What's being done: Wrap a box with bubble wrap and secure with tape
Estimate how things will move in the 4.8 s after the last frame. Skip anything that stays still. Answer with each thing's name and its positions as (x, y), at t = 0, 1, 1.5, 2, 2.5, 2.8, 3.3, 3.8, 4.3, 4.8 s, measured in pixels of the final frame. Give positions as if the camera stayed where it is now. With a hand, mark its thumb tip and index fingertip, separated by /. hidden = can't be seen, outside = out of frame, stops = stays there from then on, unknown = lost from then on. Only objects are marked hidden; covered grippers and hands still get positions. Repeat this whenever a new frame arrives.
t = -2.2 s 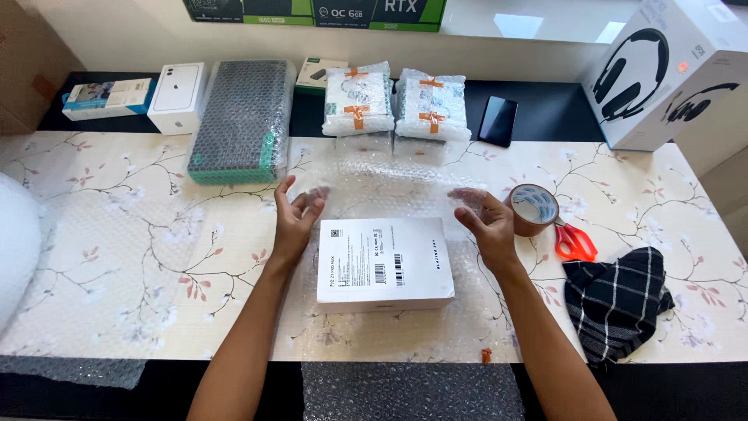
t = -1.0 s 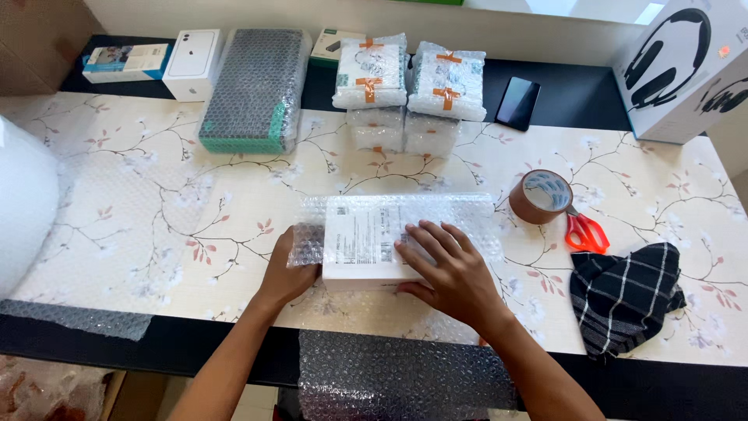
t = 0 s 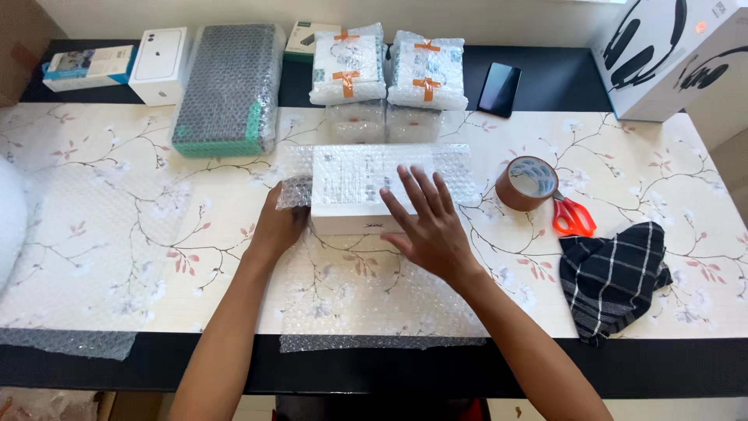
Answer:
white labelled box: (372, 187) (375, 191) (375, 191) (375, 191) (375, 191) (375, 191) (375, 186) (381, 188) (376, 197) (383, 202)
left hand: (310, 200)/(307, 189) (318, 187)/(313, 174) (316, 173)/(308, 160) (287, 152)/(294, 146) (290, 168)/(260, 157) (296, 172)/(298, 182) (311, 175)/(306, 176) (308, 174)/(305, 177) (300, 177)/(299, 181) (305, 181)/(303, 182)
right hand: (380, 239)/(379, 200) (447, 198)/(444, 172) (446, 172)/(448, 166) (443, 139)/(456, 136) (460, 148)/(488, 126) (477, 165)/(466, 174) (449, 173)/(451, 175) (451, 172)/(453, 174) (451, 180)/(453, 184) (461, 184)/(459, 184)

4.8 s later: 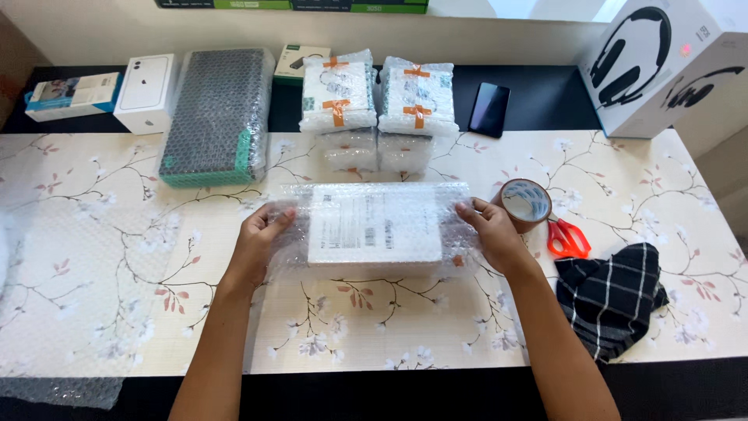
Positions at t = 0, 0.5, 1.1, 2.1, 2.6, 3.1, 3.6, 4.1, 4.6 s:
left hand: (295, 210)/(293, 211) (293, 206)/(288, 221) (290, 205)/(286, 210) (282, 202)/(298, 211) (305, 213)/(300, 217) (304, 213)/(300, 218) (305, 214)/(302, 219) (293, 208)/(287, 219) (292, 203)/(283, 222)
right hand: (452, 208)/(450, 208) (458, 214)/(460, 210) (462, 203)/(461, 206) (478, 201)/(471, 213) (450, 218)/(450, 220) (452, 217)/(452, 219) (452, 218)/(452, 217) (462, 210)/(461, 211) (464, 207)/(462, 213)

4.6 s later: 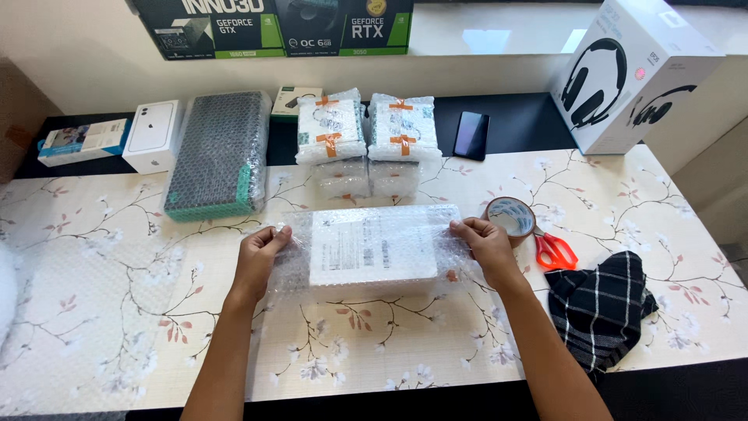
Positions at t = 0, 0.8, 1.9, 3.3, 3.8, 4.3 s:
white labelled box: (373, 250) (392, 258) stops
clear bubble wrap sheet: (370, 248) (390, 252) stops
brown tape roll: (508, 221) (499, 205) (381, 211) (387, 200) (387, 201) (392, 208)
left hand: (290, 227)/(282, 246) (377, 285)/(366, 259) (382, 263)/(353, 172) (403, 233)/(378, 175) (404, 235)/(377, 174) (406, 236)/(386, 181)
right hand: (452, 223)/(451, 229) (493, 230)/(501, 217) (411, 251)/(432, 195) (423, 228)/(429, 220) (426, 227)/(436, 214) (437, 224)/(440, 218)

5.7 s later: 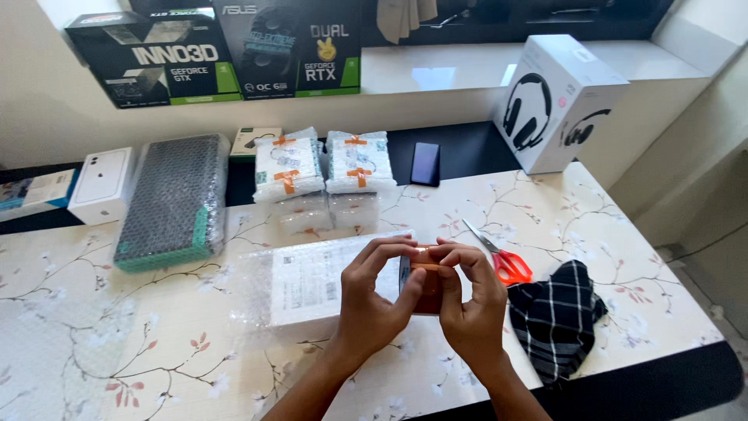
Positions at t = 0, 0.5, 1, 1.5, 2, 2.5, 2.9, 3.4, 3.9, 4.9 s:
brown tape roll: (423, 281) (484, 302) (481, 306) (484, 303) (483, 305) (484, 304) (486, 306) (487, 315) (488, 316) (473, 280)
orange-handled scissors: (500, 257) (500, 257) (500, 257) (504, 257) (570, 315) (547, 304) (552, 304) (545, 307) (525, 288) (534, 287)
small brown tape strip: hidden hidden hidden hidden hidden hidden hidden hidden (498, 284) (353, 245)
left hand: (419, 272)/(420, 253) (479, 283)/(481, 280) (479, 284)/(484, 280) (486, 296)/(485, 280) (488, 309)/(485, 279) (487, 313)/(488, 283) (491, 315)/(488, 280) (484, 290)/(488, 289) (486, 291)/(486, 285) (337, 277)/(344, 247)
right hand: (446, 263)/(443, 265) (503, 281)/(499, 284) (523, 273)/(529, 262) (510, 271)/(517, 264) (592, 338)/(567, 305) (567, 328)/(548, 299) (570, 322)/(554, 300) (560, 331)/(557, 304) (532, 299)/(537, 280) (403, 257)/(417, 231)

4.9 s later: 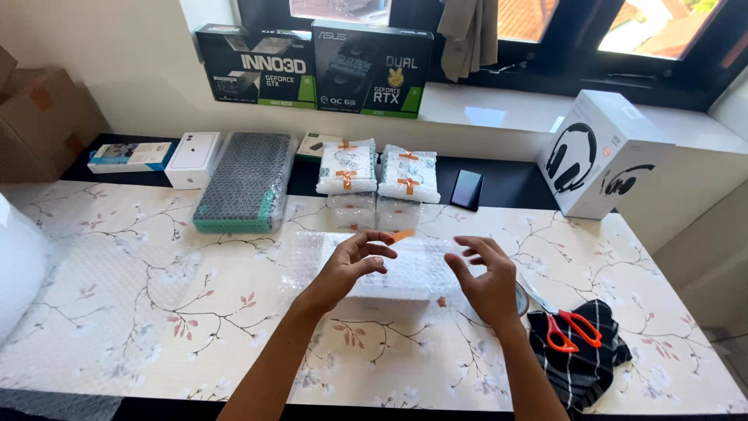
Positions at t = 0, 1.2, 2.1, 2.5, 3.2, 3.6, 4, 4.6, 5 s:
small brown tape strip: (402, 235) (428, 230) (426, 227) (431, 225) (425, 244) (424, 243) (434, 218) (423, 246) (423, 247)
left hand: (385, 258)/(393, 237) (403, 265)/(406, 244) (403, 260)/(404, 248) (403, 253)/(407, 245) (405, 254)/(408, 252) (410, 257)/(409, 252) stops
right hand: (442, 257)/(457, 238) (430, 237)/(427, 234) (431, 247)/(423, 233) (430, 236)/(430, 227) (423, 249)/(421, 244) (422, 247)/(422, 242) (438, 221)/(435, 221) (421, 253)/(423, 247) (423, 254)/(424, 242)

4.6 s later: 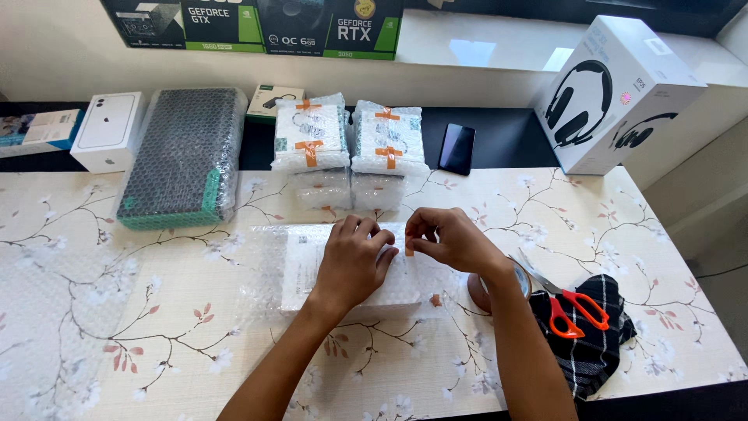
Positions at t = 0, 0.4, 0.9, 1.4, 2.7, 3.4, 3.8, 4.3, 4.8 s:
brown tape roll: (499, 285) (499, 285) (499, 285) (509, 294) (334, 276) (370, 253) (362, 253) (433, 296) (551, 323)
left hand: (393, 248)/(391, 241) (393, 249)/(391, 241) (395, 248)/(392, 238) (412, 254)/(416, 238) (342, 300)/(274, 205) (362, 289)/(315, 207) (359, 292)/(330, 195) (417, 318)/(396, 221) (529, 322)/(519, 252)
right hand: (407, 246)/(408, 239) (409, 245)/(409, 230) (408, 226)/(410, 216) (483, 303)/(494, 297) (389, 269)/(391, 263) (412, 249)/(417, 253) (387, 271)/(422, 238) (458, 274)/(450, 275) (555, 284)/(542, 290)

